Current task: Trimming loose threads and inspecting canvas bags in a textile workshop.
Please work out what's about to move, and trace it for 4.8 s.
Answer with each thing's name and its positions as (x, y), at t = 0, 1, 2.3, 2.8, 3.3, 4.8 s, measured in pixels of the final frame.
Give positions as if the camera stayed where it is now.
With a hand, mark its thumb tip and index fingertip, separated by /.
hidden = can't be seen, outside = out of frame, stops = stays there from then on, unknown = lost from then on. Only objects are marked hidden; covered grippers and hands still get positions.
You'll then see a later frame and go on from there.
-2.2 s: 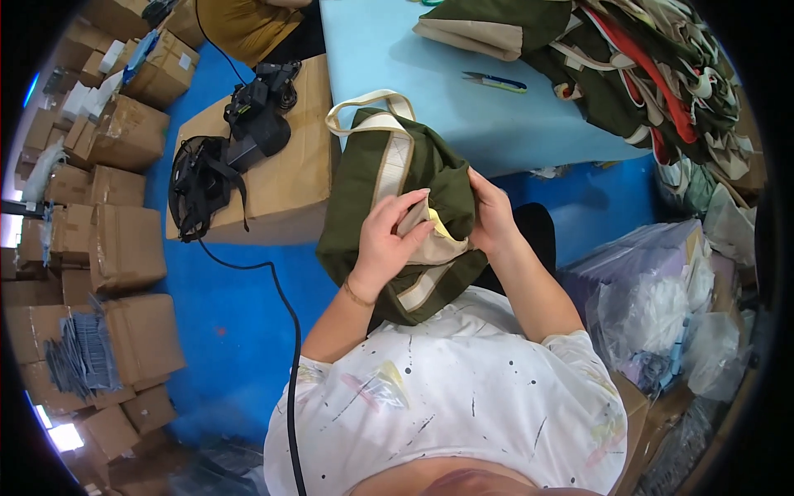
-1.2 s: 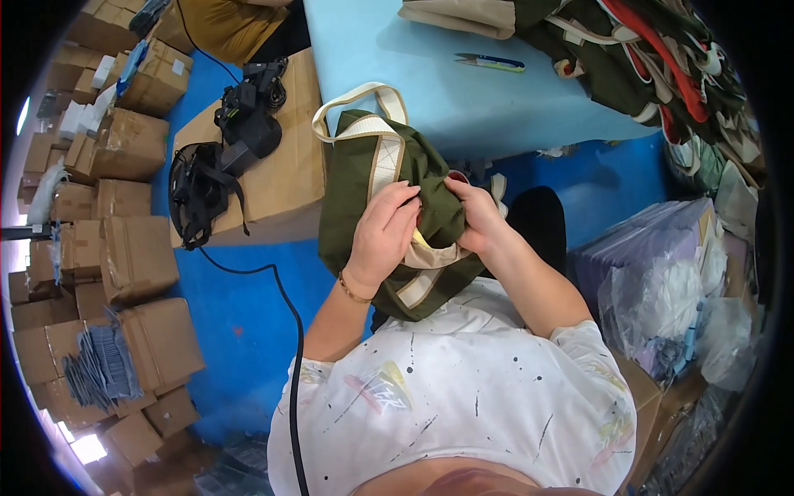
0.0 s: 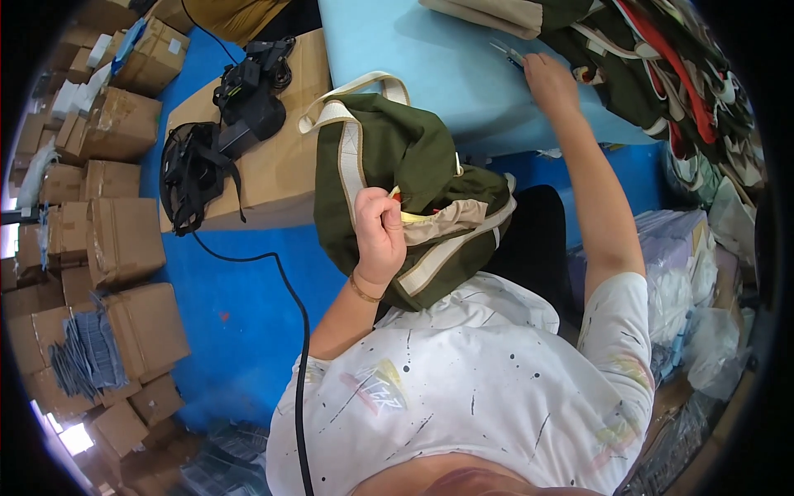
olive green canvas bag with cream straps: (403, 196) (401, 200) (396, 201) (408, 214) stops
blue-handled thread snips: (517, 57) (441, 218) (524, 205) (547, 217) (542, 227) (507, 260)
left hand: (398, 204)/(393, 201) (396, 213)/(394, 207) (393, 256)/(390, 243) (474, 251)/(458, 215) (459, 232)/(450, 219) (474, 250)/(469, 231)
right hand: (520, 68)/(523, 61) (443, 227)/(451, 208) (503, 210)/(512, 211) (520, 228)/(533, 223) (514, 237)/(529, 229) (494, 255)/(490, 253)

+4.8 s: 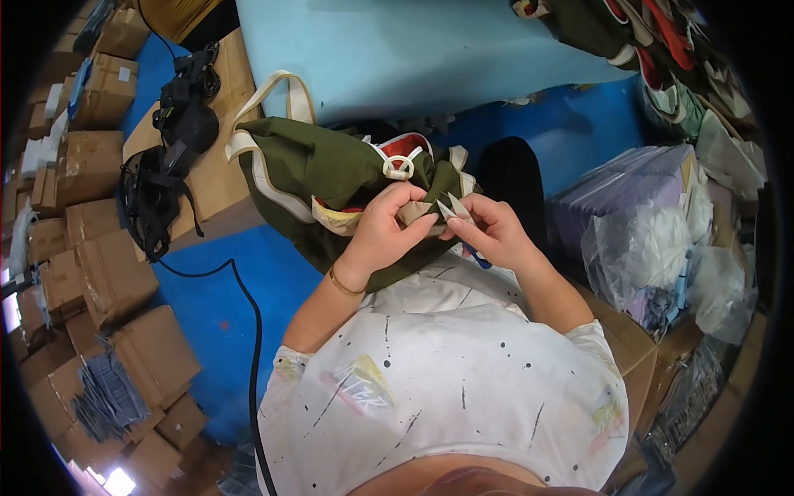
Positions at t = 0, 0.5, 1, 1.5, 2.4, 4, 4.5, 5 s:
blue-handled thread snips: (464, 228) (463, 231) (463, 228) (458, 222) (457, 219) (469, 211) (460, 238) (460, 239)
left hand: (431, 221)/(423, 201) (430, 220)/(423, 201) (432, 215)/(422, 198) (431, 213)/(421, 199) (428, 221)/(421, 199) (416, 198)/(416, 202) (428, 203)/(423, 204) (429, 202)/(422, 206)
right hand: (453, 224)/(450, 221) (450, 226)/(445, 221) (451, 224)/(447, 219) (449, 224)/(448, 215) (446, 222)/(450, 220) (444, 223)/(453, 198) (449, 236)/(446, 231) (449, 234)/(443, 229)

